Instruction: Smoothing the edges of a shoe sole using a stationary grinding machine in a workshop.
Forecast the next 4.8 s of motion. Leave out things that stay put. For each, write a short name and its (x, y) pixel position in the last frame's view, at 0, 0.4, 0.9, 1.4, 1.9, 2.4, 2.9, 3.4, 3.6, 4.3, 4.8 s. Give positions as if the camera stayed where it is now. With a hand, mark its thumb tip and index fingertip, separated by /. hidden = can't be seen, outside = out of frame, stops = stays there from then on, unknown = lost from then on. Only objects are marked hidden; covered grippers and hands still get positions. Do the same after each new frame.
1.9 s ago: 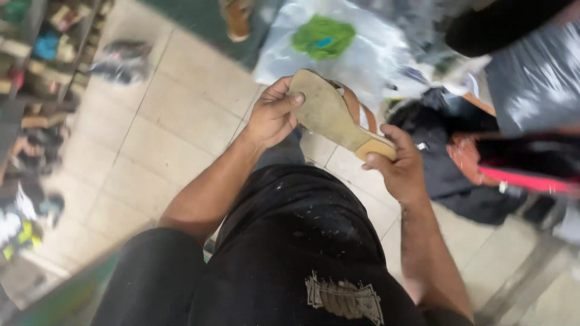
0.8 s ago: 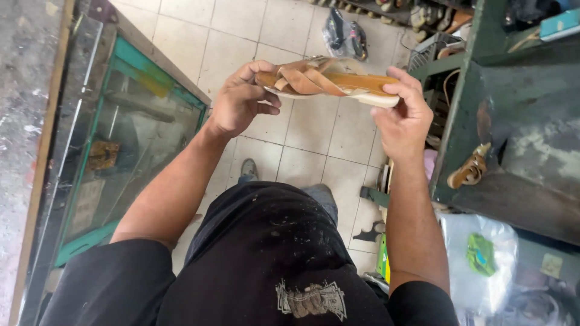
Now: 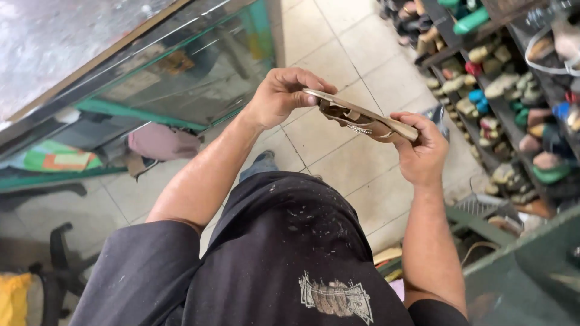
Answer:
tan leather strap sandal: (361, 116) (284, 88) outside outside hidden hidden hidden hidden hidden hidden hidden
tan leather strap sandal: outside outside outside outside outside outside outside outside (554, 321) outside outside
left hand: (321, 101)/(323, 90) (222, 105)/(214, 102) (21, 32)/(17, 31) outside (300, 95)/(308, 79) (425, 163)/(442, 150) (484, 193)/(491, 189) (503, 237)/(510, 235) outside/(557, 271) outside outside
right hand: (389, 133)/(405, 119) (326, 86)/(344, 70) (189, 19)/outside (282, 167)/(283, 164) (343, 218)/(351, 206) (418, 284)/(421, 284) (417, 312)/(421, 319) outside (530, 325)/(529, 323) outside outside

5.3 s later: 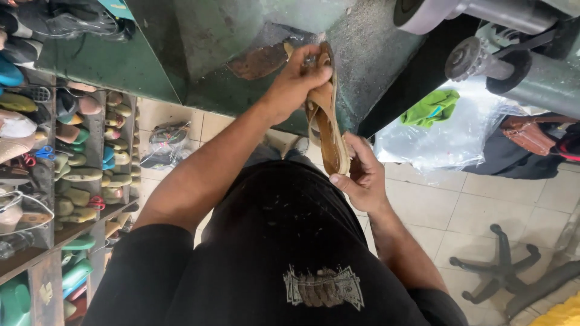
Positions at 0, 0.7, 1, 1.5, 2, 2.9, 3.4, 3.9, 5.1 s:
tan leather strap sandal: (327, 113) (354, 121) (444, 190) outside outside (372, 155) (355, 111) (383, 89) (395, 74)
left hand: (330, 73)/(324, 54) (357, 101)/(342, 75) (444, 166)/(437, 142) outside outside (366, 147)/(372, 119) (351, 104)/(357, 74) (373, 69)/(376, 31) (386, 49)/(395, 15)
right hand: (334, 175)/(347, 134) (348, 166)/(376, 145) (422, 220)/(459, 221) outside outside (371, 197)/(388, 176) (353, 165)/(364, 136) (372, 155)/(404, 100) (380, 139)/(418, 82)

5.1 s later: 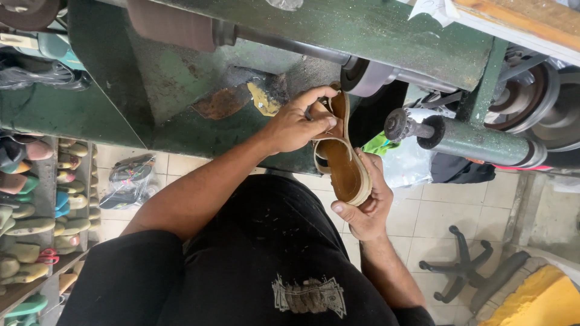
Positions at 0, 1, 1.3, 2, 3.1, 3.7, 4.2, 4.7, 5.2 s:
tan leather strap sandal: (341, 149) (346, 149) (343, 139) (343, 120) (343, 126) (325, 124) (334, 142) (337, 128) (334, 142)
left hand: (333, 122)/(337, 93) (338, 127)/(339, 96) (335, 116)/(337, 89) (329, 94)/(328, 71) (333, 105)/(333, 80) (319, 85)/(324, 86) (330, 131)/(330, 107) (337, 116)/(333, 99) (331, 133)/(328, 88)
right hand: (335, 202)/(361, 151) (342, 206)/(365, 152) (340, 192)/(362, 142) (339, 161)/(358, 113) (341, 173)/(360, 122) (319, 180)/(343, 130) (328, 203)/(348, 146) (338, 180)/(359, 134) (334, 204)/(351, 154)

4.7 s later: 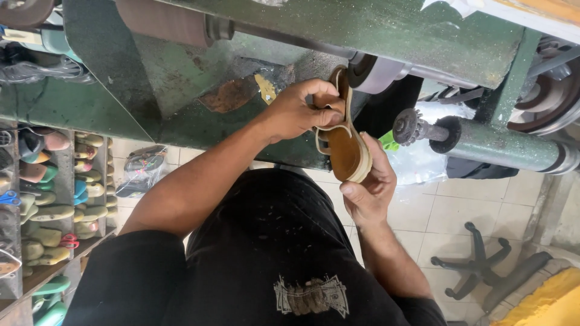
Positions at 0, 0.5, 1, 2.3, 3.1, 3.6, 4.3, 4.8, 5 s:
tan leather strap sandal: (342, 129) (338, 144) (340, 147) (343, 101) (336, 113) (334, 117) (347, 110) (347, 101) (347, 97)
left hand: (342, 116)/(339, 97) (335, 135)/(333, 86) (341, 142)/(341, 93) (340, 84)/(333, 71) (330, 118)/(338, 111) (326, 116)/(337, 108) (342, 153)/(346, 107) (344, 139)/(348, 94) (345, 135)/(347, 91)
right hand: (341, 185)/(365, 135) (337, 210)/(357, 156) (341, 218)/(363, 161) (351, 146)/(363, 107) (336, 162)/(354, 130) (332, 165)/(352, 130) (346, 156)/(369, 118) (346, 142)/(371, 105) (346, 140)/(371, 103)

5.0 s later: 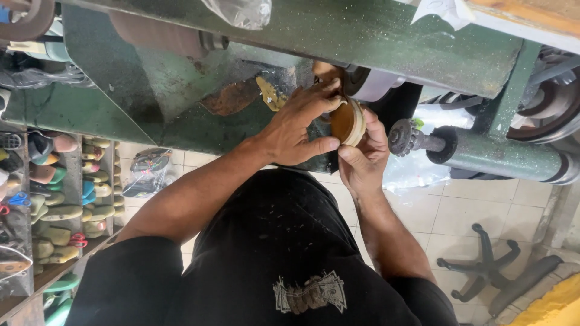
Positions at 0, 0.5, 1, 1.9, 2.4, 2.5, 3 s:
tan leather strap sandal: (343, 107) (344, 108) (345, 113) (340, 102) (345, 121) (345, 123) (346, 114)
left hand: (341, 145)/(343, 100) (340, 146)/(343, 100) (341, 149)/(343, 102) (335, 131)/(338, 92) (343, 163)/(340, 114) (344, 170)/(341, 117) (343, 152)/(342, 104)
right hand: (342, 150)/(367, 112) (343, 150)/(368, 113) (345, 156)/(370, 116) (339, 137)/(360, 104) (344, 170)/(367, 129) (346, 176)/(369, 132) (346, 157)/(371, 118)

